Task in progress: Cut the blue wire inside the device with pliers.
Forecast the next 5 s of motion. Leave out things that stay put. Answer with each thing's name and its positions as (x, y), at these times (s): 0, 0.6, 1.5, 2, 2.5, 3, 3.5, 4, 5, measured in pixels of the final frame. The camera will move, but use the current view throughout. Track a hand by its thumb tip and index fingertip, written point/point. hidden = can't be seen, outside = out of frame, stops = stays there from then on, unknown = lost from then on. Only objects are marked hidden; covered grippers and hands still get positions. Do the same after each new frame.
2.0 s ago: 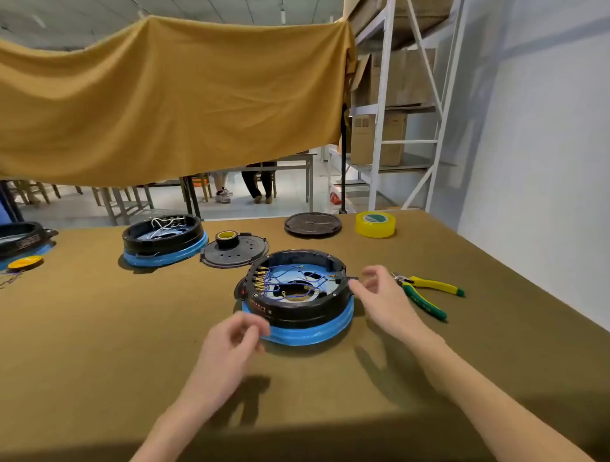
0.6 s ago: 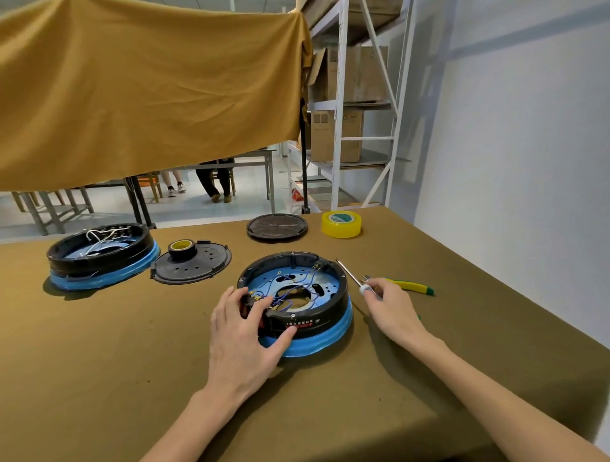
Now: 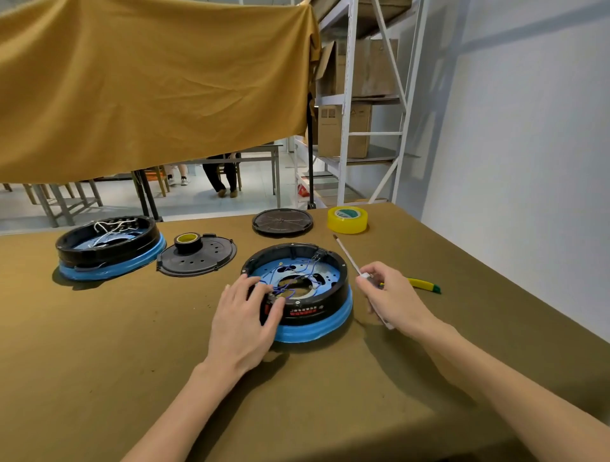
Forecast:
round black and blue device with blue wires: (296, 292) (289, 292) (287, 290) (285, 289) (282, 293) (280, 292) (279, 299) (283, 298) (289, 299)
yellow and green pliers: (420, 286) (420, 286) (336, 264) (351, 261) (382, 301) (391, 294) stops
screwdriver with grey and white handle: (369, 283) (373, 317) stops
left hand: (280, 298)/(270, 290) (249, 289)/(240, 266) (243, 283)/(240, 264) (238, 281)/(240, 261) (235, 282)/(238, 267) (232, 281)/(236, 259) (235, 283)/(234, 264) (237, 280)/(238, 264) (239, 277)/(237, 264)
right hand: (357, 275)/(357, 275) (363, 276)/(372, 271) (328, 268)/(344, 266) (342, 259)/(363, 269) (353, 278)/(368, 282) (253, 286)/(256, 297) (243, 271)/(248, 275) (252, 271)/(249, 273) (294, 243)/(291, 247)

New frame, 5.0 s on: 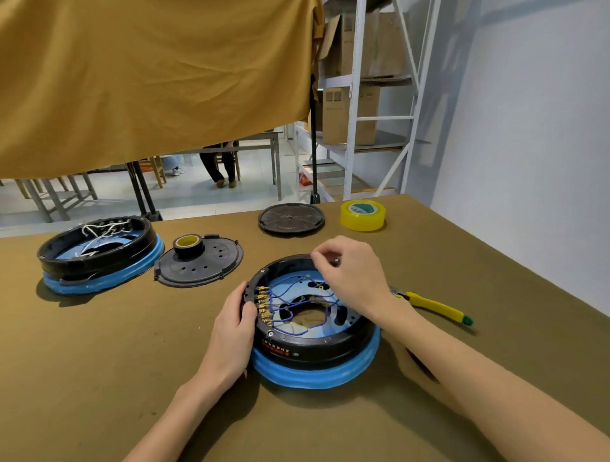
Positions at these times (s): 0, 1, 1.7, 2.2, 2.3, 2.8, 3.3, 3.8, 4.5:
yellow and green pliers: (429, 307) (362, 265) (315, 299) (315, 295) (313, 293) (310, 291) (320, 276) (307, 275) (301, 274)
left hand: (251, 293)/(247, 275) (261, 293)/(258, 273) (259, 294)/(260, 276) (260, 298)/(257, 278) (260, 297)/(253, 274) (259, 298)/(248, 271) (261, 297)/(255, 271) stops
right hand: (315, 252)/(311, 256) (355, 278)/(352, 276) (299, 296)/(305, 318) (295, 292)/(304, 315) (293, 291)/(301, 314) (289, 289)/(297, 317) (325, 290)/(323, 269) (314, 284)/(303, 266) (311, 279)/(307, 263)

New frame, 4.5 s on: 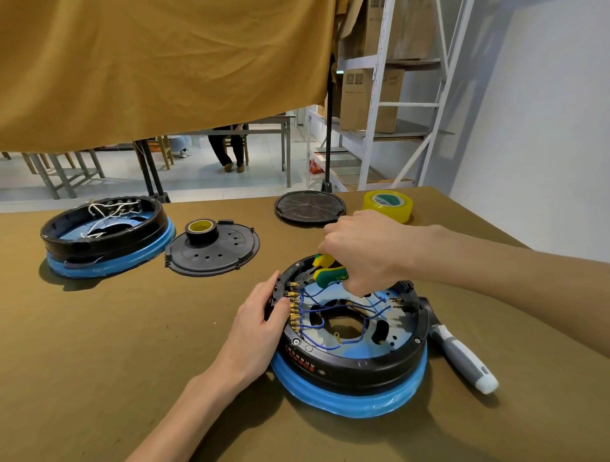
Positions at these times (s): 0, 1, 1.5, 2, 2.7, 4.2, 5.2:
yellow and green pliers: (328, 271) (330, 274) (330, 278) (328, 283) (328, 284) (340, 292) (311, 261)
right hand: (343, 278)/(338, 259) (345, 279)/(331, 261) (345, 285)/(336, 264) (348, 282)/(344, 269) (344, 290)/(351, 278) (344, 302)/(352, 282) (301, 292)/(311, 273)

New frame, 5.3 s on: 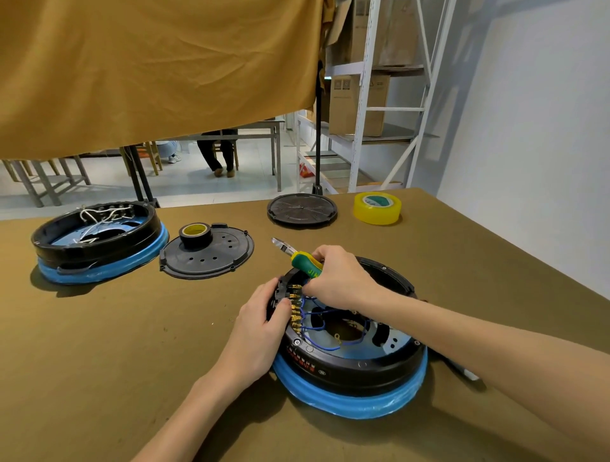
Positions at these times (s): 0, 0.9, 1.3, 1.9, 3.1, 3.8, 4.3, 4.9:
yellow and green pliers: (305, 262) (312, 261) (339, 239) (349, 242) (332, 285) (327, 284) (328, 289) (332, 288)
left hand: (285, 294)/(285, 271) (286, 294)/(285, 270) (292, 284)/(297, 277) (303, 286)/(316, 271) (279, 295)/(284, 266) stops
right hand: (303, 287)/(308, 268) (304, 285)/(313, 276) (329, 256)/(335, 243) (341, 255)/(349, 235) (347, 292)/(333, 268) (341, 284)/(328, 261) (346, 291)/(343, 278) (347, 288)/(334, 265)

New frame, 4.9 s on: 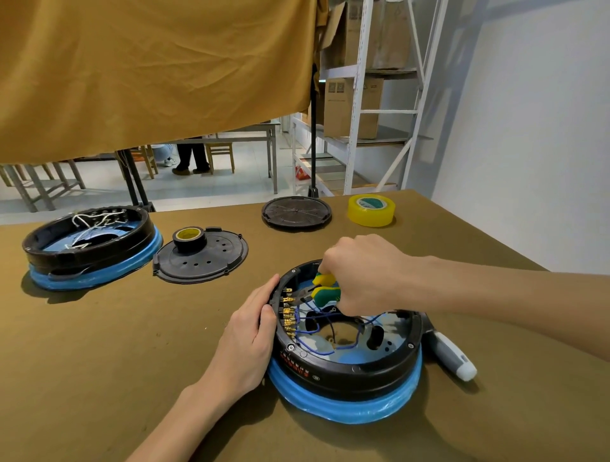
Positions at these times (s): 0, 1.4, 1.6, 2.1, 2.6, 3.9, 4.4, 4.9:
yellow and green pliers: (324, 291) (341, 261) (341, 276) (328, 291) (318, 291) (324, 300) (322, 304) (322, 305)
left hand: (271, 300)/(279, 271) (285, 303)/(307, 295) (281, 301)/(293, 280) (271, 300)/(278, 275) stops
right hand: (339, 291)/(327, 268) (327, 274)/(337, 244) (332, 292)/(329, 257) (342, 301)/(323, 271) (333, 294)/(333, 277) (334, 306)/(342, 287) (331, 304)/(327, 284) (340, 306)/(346, 286)

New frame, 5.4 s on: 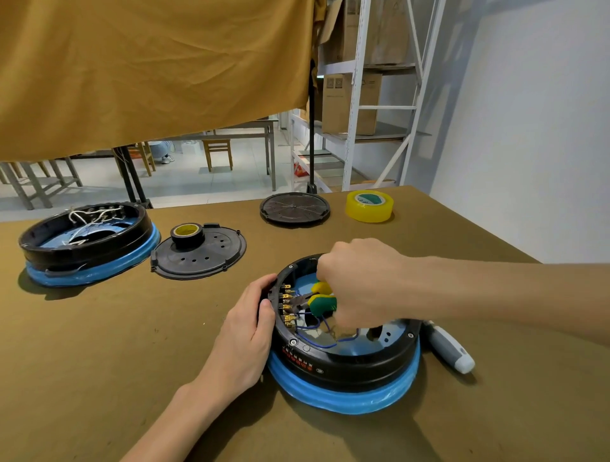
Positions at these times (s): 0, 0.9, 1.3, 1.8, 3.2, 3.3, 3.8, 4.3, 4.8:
right hand: (336, 299)/(344, 280) (333, 305)/(338, 287) (338, 305)/(338, 290) (329, 298)/(335, 289) (328, 304)/(337, 295) (336, 308)/(345, 294) (330, 314)/(345, 300) (334, 312)/(348, 295) (330, 309)/(341, 296)

